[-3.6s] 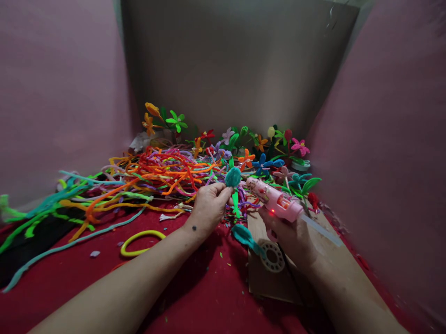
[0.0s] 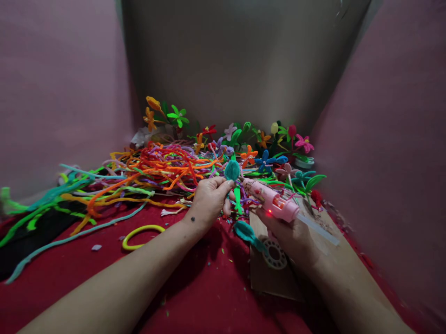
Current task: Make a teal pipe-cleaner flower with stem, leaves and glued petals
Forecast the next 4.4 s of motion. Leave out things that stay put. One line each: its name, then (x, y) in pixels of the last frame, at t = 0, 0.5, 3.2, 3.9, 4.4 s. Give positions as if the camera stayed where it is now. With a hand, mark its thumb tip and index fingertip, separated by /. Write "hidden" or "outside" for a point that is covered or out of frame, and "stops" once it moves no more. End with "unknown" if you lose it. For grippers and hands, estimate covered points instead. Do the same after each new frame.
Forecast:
teal pipe-cleaner flower bud: (232, 171) (232, 170) (239, 178) stops
left hand: (235, 182)/(234, 197) (235, 182)/(235, 197) (237, 190)/(235, 205) stops

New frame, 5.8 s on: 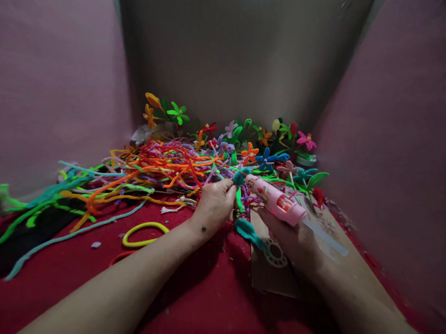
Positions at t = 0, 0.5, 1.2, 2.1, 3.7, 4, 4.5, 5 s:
pink hot glue gun: (277, 200) (277, 201) (273, 203) (272, 204) (270, 205) (270, 205) (271, 205) (298, 204)

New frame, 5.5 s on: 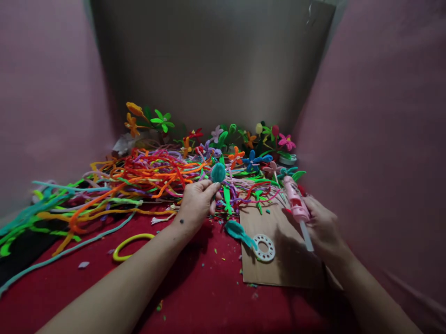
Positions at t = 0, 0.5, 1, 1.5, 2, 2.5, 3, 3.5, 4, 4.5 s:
pink hot glue gun: (296, 201) (309, 228) (313, 230) (358, 250) stops
teal pipe-cleaner flower bud: (218, 173) (225, 177) (240, 185) (260, 203) (295, 198) (290, 205) (278, 207) (272, 187) (261, 181) (257, 183)
teal pipe-cleaner petal: (236, 231) (236, 231) (236, 231) (236, 231) (236, 231) (243, 215) (252, 197) (256, 171) (251, 182) (249, 183)
left hand: (222, 184)/(221, 197) (228, 188)/(226, 201) (243, 201)/(242, 207) (260, 224)/(257, 237) (247, 217)/(247, 221) (245, 243)/(243, 252) (253, 216)/(249, 196) (261, 188)/(255, 171) (255, 196)/(246, 186) (253, 198)/(251, 195)
right hand: (289, 212)/(293, 215) (315, 237)/(309, 213) (309, 231)/(301, 220) (260, 221)/(255, 222) (280, 206)/(282, 204) (281, 214)/(279, 211) (267, 219)/(266, 214) (262, 199)/(259, 196) (254, 191)/(252, 195) (255, 192)/(250, 197)

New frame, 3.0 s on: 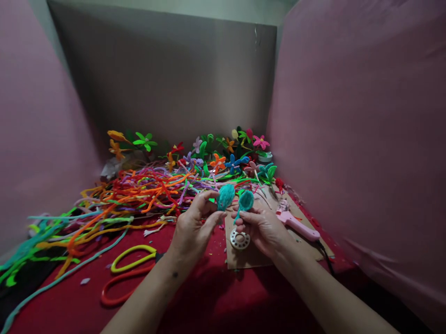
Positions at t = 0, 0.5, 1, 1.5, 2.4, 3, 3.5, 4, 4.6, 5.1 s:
teal pipe-cleaner flower bud: (245, 201) (237, 186) (228, 182) (225, 185) (227, 185) (225, 185) (221, 189) (221, 188) (215, 193) (213, 195)
teal pipe-cleaner petal: (226, 197) (224, 175) (224, 184) (223, 185) (224, 186) (223, 186) hidden hidden hidden hidden
left hand: (223, 212)/(219, 197) (222, 189)/(218, 176) (224, 196)/(217, 189) (224, 197)/(222, 196) (227, 199)/(223, 199) (223, 199)/(222, 203) (212, 204)/(209, 208) (216, 205)/(211, 206) (210, 188)/(207, 184) (207, 190)/(206, 192)
right hand: (237, 213)/(237, 209) (229, 197)/(229, 195) (221, 192)/(222, 195) (223, 192)/(220, 197) (225, 195)/(223, 200) (221, 198)/(219, 199) (218, 203)/(214, 202) (217, 202)/(213, 200) (221, 200)/(213, 201) (222, 202)/(214, 202)

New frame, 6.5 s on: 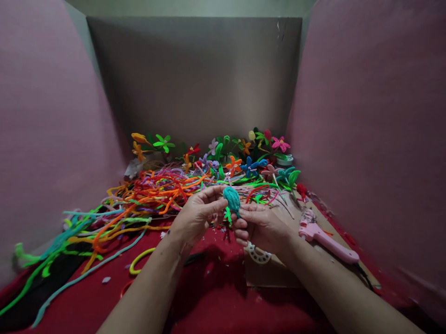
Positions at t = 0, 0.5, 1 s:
teal pipe-cleaner flower bud: (232, 199) (234, 201) (240, 193)
left hand: (229, 201)/(227, 192) (231, 202)/(231, 196) (225, 192)/(216, 187)
right hand: (239, 213)/(236, 219) (235, 210)/(241, 224) (241, 205)/(245, 217)

